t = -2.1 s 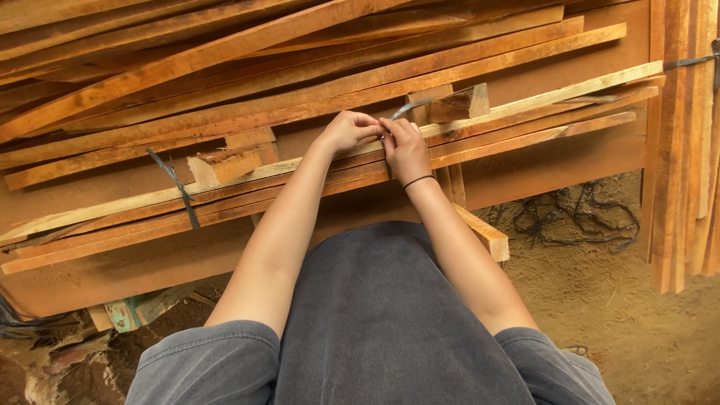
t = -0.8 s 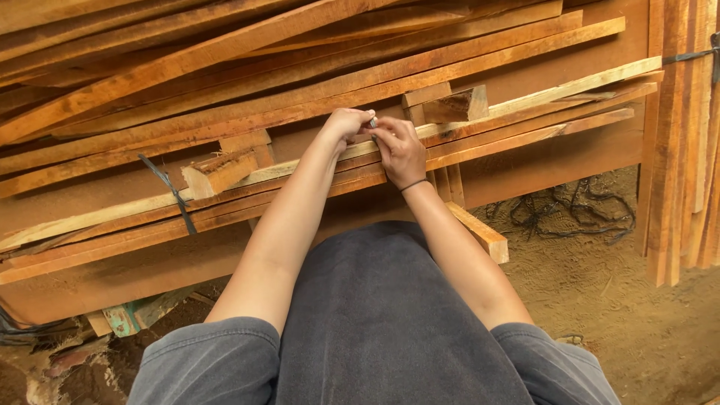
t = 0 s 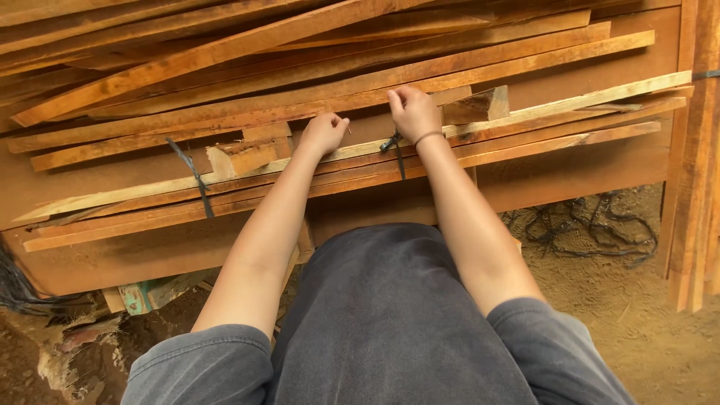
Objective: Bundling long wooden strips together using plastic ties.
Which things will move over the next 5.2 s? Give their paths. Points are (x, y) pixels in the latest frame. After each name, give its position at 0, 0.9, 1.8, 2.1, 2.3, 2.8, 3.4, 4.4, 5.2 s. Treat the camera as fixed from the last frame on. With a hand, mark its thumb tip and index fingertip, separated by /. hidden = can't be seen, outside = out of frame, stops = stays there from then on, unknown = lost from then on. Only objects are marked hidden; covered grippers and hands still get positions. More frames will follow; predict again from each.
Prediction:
tied bundle of wooden strips: (354, 166) (346, 191) (353, 202) (348, 199) (345, 203) (336, 207) (328, 180) (336, 180) (340, 210)
left hand: (347, 122)/(342, 129) (332, 168)/(328, 175) (331, 175)/(328, 180) (320, 195)/(330, 204) (336, 216)/(345, 222) (308, 198)/(321, 203) (310, 181)/(316, 177) (305, 169)/(321, 176) (308, 215)/(320, 210)
right hand: (389, 93)/(390, 99) (385, 143)/(400, 153) (384, 159)/(395, 167) (374, 158)/(388, 161) (355, 178)/(387, 165) (356, 219)/(367, 171) (362, 197)/(358, 144) (329, 140)/(370, 142) (362, 174)/(380, 179)

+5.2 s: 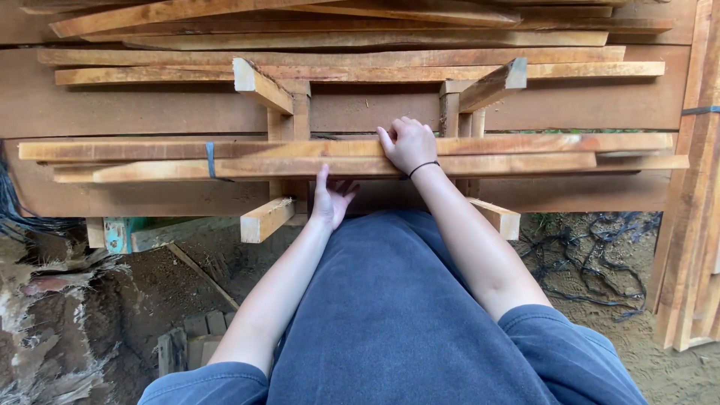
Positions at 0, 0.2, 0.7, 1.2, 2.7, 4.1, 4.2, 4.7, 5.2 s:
tied bundle of wooden strips: (354, 158) (352, 165) (349, 169) (348, 168) (354, 136) (339, 135) (342, 132) (347, 136) (328, 136)
left hand: (322, 156)/(329, 167) (327, 158)/(334, 166) (325, 160)/(334, 166) (325, 157)/(336, 171) (342, 133)/(343, 138) (272, 121)/(304, 118) (271, 119)/(303, 116) (247, 137)/(276, 130) (244, 127)/(270, 117)
right hand: (379, 132)/(395, 140) (379, 138)/(392, 144) (347, 154)/(380, 151) (363, 181)/(377, 162) (391, 165)/(387, 106) (377, 94)/(411, 117) (381, 86)/(411, 116) (382, 95)/(416, 116) (425, 80)/(437, 105)

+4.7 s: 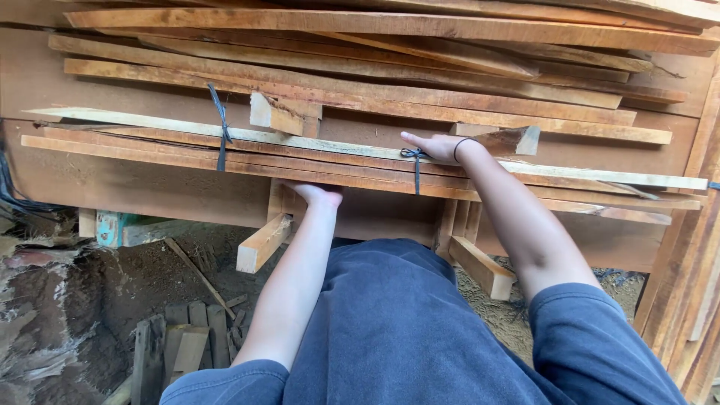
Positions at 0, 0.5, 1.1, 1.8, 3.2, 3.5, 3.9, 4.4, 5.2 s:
tied bundle of wooden strips: (358, 166) (339, 170) (461, 161) outside outside outside outside outside outside
left hand: (259, 159)/(288, 150) (257, 151)/(283, 139) (376, 116)/(381, 106) outside/(688, 87) outside/(718, 79) outside/(718, 88) outside/(717, 82) outside/(709, 89) outside
right hand: (397, 135)/(428, 153) (442, 138)/(451, 155) (594, 251)/(585, 254) outside/(698, 277) (702, 212)/outside (684, 221)/outside (685, 208)/outside (674, 209)/outside (556, 91)/(588, 61)

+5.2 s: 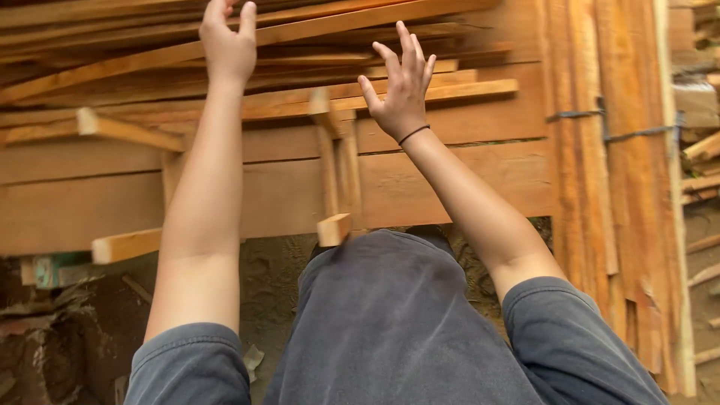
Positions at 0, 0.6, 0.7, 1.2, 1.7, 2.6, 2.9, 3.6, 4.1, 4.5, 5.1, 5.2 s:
long orange wooden strip: (264, 34) (264, 34) (264, 34) (264, 34) (264, 34) (264, 34) (264, 34) (266, 52) (212, 33) (240, 121) (271, 141) (269, 145)
left hand: (250, 6)/outside (138, 59)/(133, 71) (138, 57)/(134, 69) (135, 63)/(137, 79) (131, 57)/(139, 73) (124, 63)/(139, 81) (161, 91)/(156, 94) (212, 69)/(216, 60) (146, 46)/(143, 30) (218, 138)/(229, 123) (255, 151)/(267, 139) (257, 154)/(267, 144)
right hand: (362, 79)/(376, 47) (301, 61)/(317, 66) (302, 59)/(317, 64) (309, 57)/(321, 66) (308, 51)/(317, 59) (315, 51)/(325, 61) (306, 79)/(327, 68) (313, 33)/(310, 20) (276, 39)/(286, 37) (265, 131)/(280, 118) (293, 151)/(301, 138) (294, 153)/(307, 144)

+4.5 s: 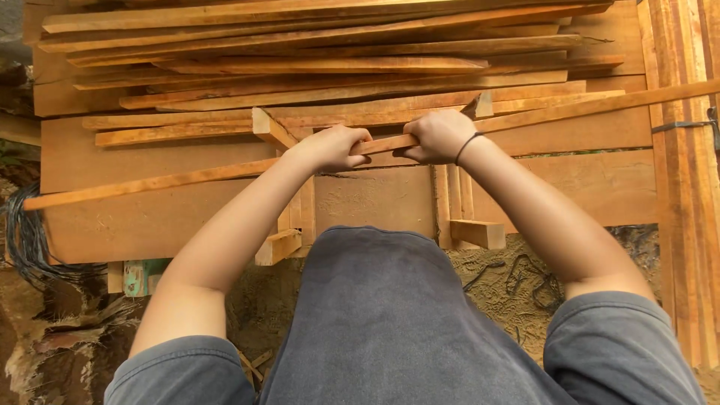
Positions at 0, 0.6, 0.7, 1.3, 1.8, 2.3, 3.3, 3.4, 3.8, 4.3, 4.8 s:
long orange wooden strip: (380, 145) (371, 161) (366, 164) (356, 171) (358, 188) (352, 190) (345, 210) (346, 213) (344, 216) (344, 215) (364, 216)
left hand: (361, 161)/(367, 146) (357, 175)/(367, 163) (357, 177)/(364, 168) (363, 187)/(352, 175) (347, 197)/(346, 190) (360, 198)/(344, 187) (358, 216)/(352, 199) (357, 221)/(351, 204) (355, 224)/(350, 210) (352, 223)/(347, 210) (359, 200)/(345, 200)
right hand: (406, 155)/(417, 143) (392, 176)/(396, 163) (392, 177)/(401, 169) (379, 177)/(394, 169) (388, 190)/(395, 186) (371, 200)/(390, 184) (375, 215)/(389, 200) (375, 221)/(389, 203) (377, 222)/(385, 210) (376, 221)/(383, 209) (373, 183)/(383, 180)

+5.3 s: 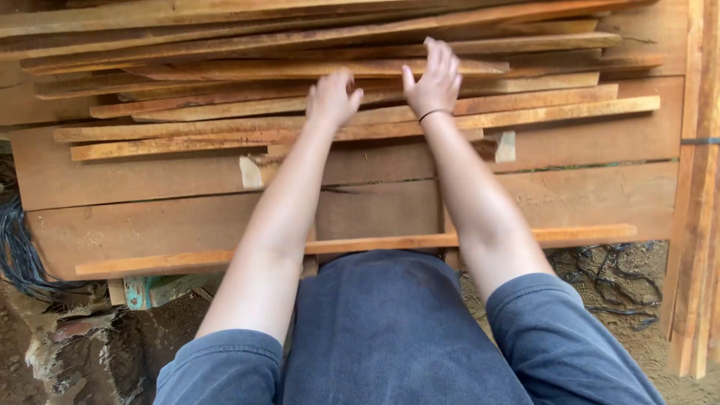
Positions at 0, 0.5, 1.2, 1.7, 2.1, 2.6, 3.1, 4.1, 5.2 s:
thin wooden strip with dark edge: (332, 35) (332, 35) (332, 35) (332, 35) (332, 35) (332, 35) (332, 35) (355, 90) (380, 171)
thick pale yellow wooden strip: (270, 9) (349, 24) outside outside outside (350, 40) (345, 136) stops
brown wooden strip with dark patch: hidden hidden hidden hidden hidden (388, 8) (387, 92) (380, 105) (380, 105)
left hand: (355, 90)/(348, 83) (337, 11)/(303, 32) outside outside outside (327, 30)/(304, 32) (332, 109)/(321, 78) (337, 107)/(330, 89) (360, 174)/(353, 165)
right hand: (407, 68)/(431, 40) (380, 33)/(417, 13) outside outside outside (394, 47)/(420, 8) (409, 104)/(418, 80) (404, 96)/(413, 81) (412, 166)/(426, 156)

